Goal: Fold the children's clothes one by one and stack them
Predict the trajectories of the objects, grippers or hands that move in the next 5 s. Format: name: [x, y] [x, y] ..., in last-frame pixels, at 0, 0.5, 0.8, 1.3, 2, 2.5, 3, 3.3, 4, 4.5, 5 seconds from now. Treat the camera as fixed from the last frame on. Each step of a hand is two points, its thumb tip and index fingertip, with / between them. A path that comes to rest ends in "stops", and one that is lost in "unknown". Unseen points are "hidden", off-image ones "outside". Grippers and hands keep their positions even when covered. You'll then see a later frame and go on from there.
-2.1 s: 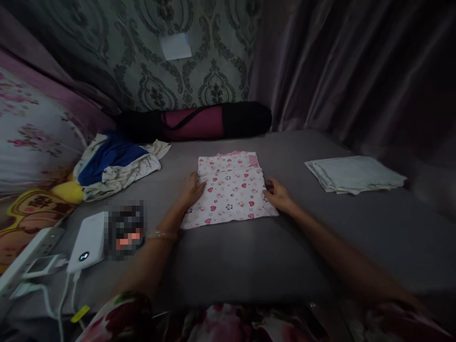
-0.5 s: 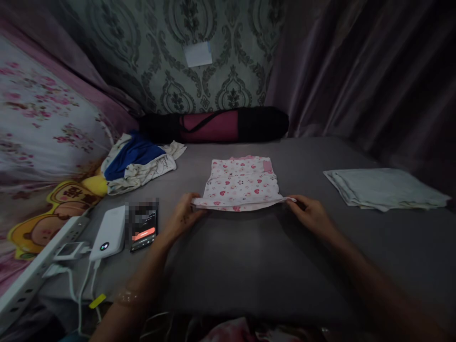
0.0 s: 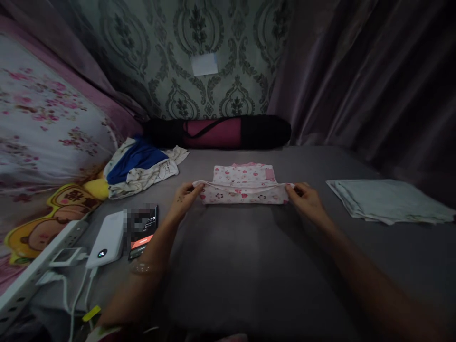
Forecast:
left hand: [204, 185]/[204, 187] [207, 169]/[208, 175] [209, 167]/[211, 171] [211, 166]/[211, 170] [225, 171]/[224, 168] [237, 179]/[234, 172] [239, 174]/[235, 173] [240, 172]/[239, 167] [236, 173]/[230, 167] [232, 171]/[225, 166] [226, 170]/[219, 166]
right hand: [287, 185]/[285, 190] [278, 169]/[275, 173] [272, 166]/[272, 168] [270, 165]/[273, 170] [259, 169]/[258, 165] [240, 180]/[238, 172] [241, 179]/[238, 172] [243, 175]/[241, 167] [244, 174]/[246, 167] [249, 170]/[253, 164] [256, 171]/[259, 166]

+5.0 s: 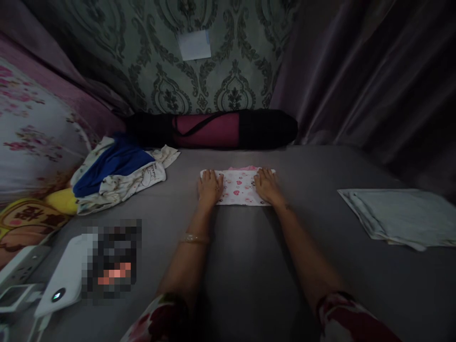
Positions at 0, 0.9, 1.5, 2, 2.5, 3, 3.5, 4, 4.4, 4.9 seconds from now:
white and pink patterned child's shirt: [239, 187] [235, 186] [236, 186] [240, 186] [240, 186] [240, 186] [240, 187] [242, 187] [242, 186] [250, 179]
left hand: [221, 176]/[213, 170] [209, 171]/[205, 169] unknown
right hand: [257, 177]/[260, 170] [256, 180]/[260, 172] [238, 181]/[242, 171] [222, 181]/[227, 171] [211, 181]/[215, 171] [201, 186]/[202, 176] [241, 172]/[239, 164] [262, 173]/[262, 170] [268, 174]/[266, 172] [300, 180]/[288, 173]

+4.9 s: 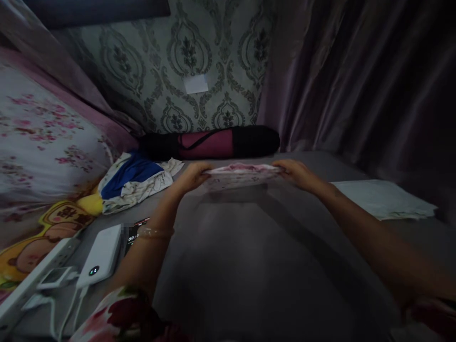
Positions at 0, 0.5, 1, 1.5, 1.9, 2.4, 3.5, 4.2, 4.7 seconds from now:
white and pink patterned child's shirt: [242, 175] [242, 211] [242, 211] [240, 211] [241, 210] [242, 211] [244, 210] [245, 211] [240, 211]
left hand: [211, 177]/[215, 174] [201, 230]/[217, 223] [234, 204]/[235, 196] [234, 204]/[231, 195] [230, 204]/[225, 195] [221, 203]/[216, 196] [219, 211]/[220, 202] [200, 207]/[201, 198] [222, 210]/[226, 199]
right hand: [278, 174]/[269, 169] [286, 224]/[270, 222] [238, 206]/[236, 195] [241, 205]/[240, 195] [248, 203]/[249, 193] [262, 199]/[263, 192] [226, 206]/[227, 195] [207, 208]/[209, 196] [234, 207]/[234, 196]

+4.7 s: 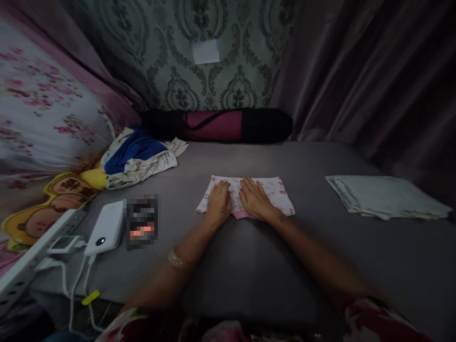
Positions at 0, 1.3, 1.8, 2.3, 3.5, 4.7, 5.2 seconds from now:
white and pink patterned child's shirt: [246, 197] [251, 197] [251, 197] [250, 198] [250, 197] [390, 194] [418, 185]
left hand: [227, 194]/[232, 184] [232, 189]/[227, 180] [216, 185]/[211, 178] [212, 190]/[207, 193] [219, 193]/[212, 194] [338, 174]/[327, 174] [365, 176]/[358, 178]
right hand: [240, 193]/[240, 181] [268, 188]/[273, 180] [285, 186]/[280, 182] [283, 194]/[283, 198] unknown

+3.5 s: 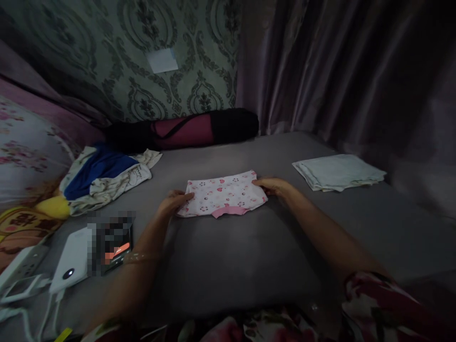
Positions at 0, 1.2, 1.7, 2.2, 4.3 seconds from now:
white and pink patterned child's shirt: [222, 194] [340, 166] [360, 155] [356, 156] [307, 166]
left hand: [195, 196]/[189, 199] [295, 159]/[287, 161] [319, 157]/[314, 159] [314, 168]/[307, 166] [244, 195]/[242, 197]

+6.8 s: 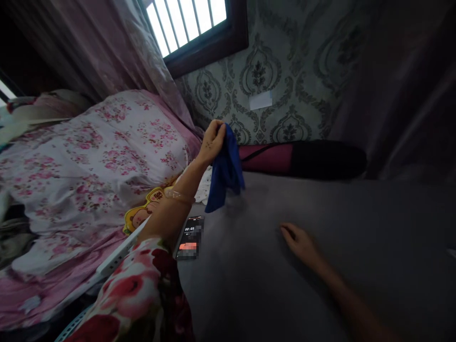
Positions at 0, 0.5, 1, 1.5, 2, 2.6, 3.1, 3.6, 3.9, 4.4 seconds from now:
blue Pepsi T-shirt: [225, 171] [293, 192] [309, 225] [301, 229] [304, 230] [331, 236] [333, 236] [335, 234] stops
left hand: [226, 124]/[227, 128] [293, 143]/[295, 143] [297, 194]/[306, 185] [313, 205]/[322, 202] [316, 205]/[315, 204] [303, 198]/[301, 198] [299, 210]/[307, 202] [311, 216]/[315, 212] [312, 221]/[317, 217] [314, 230]/[317, 229]
right hand: [282, 228]/[277, 226] [326, 203]/[345, 187] [424, 203]/[418, 203] [327, 213]/[326, 211] [330, 207]/[328, 209] [368, 203]/[368, 205] [387, 207]/[389, 208] stops

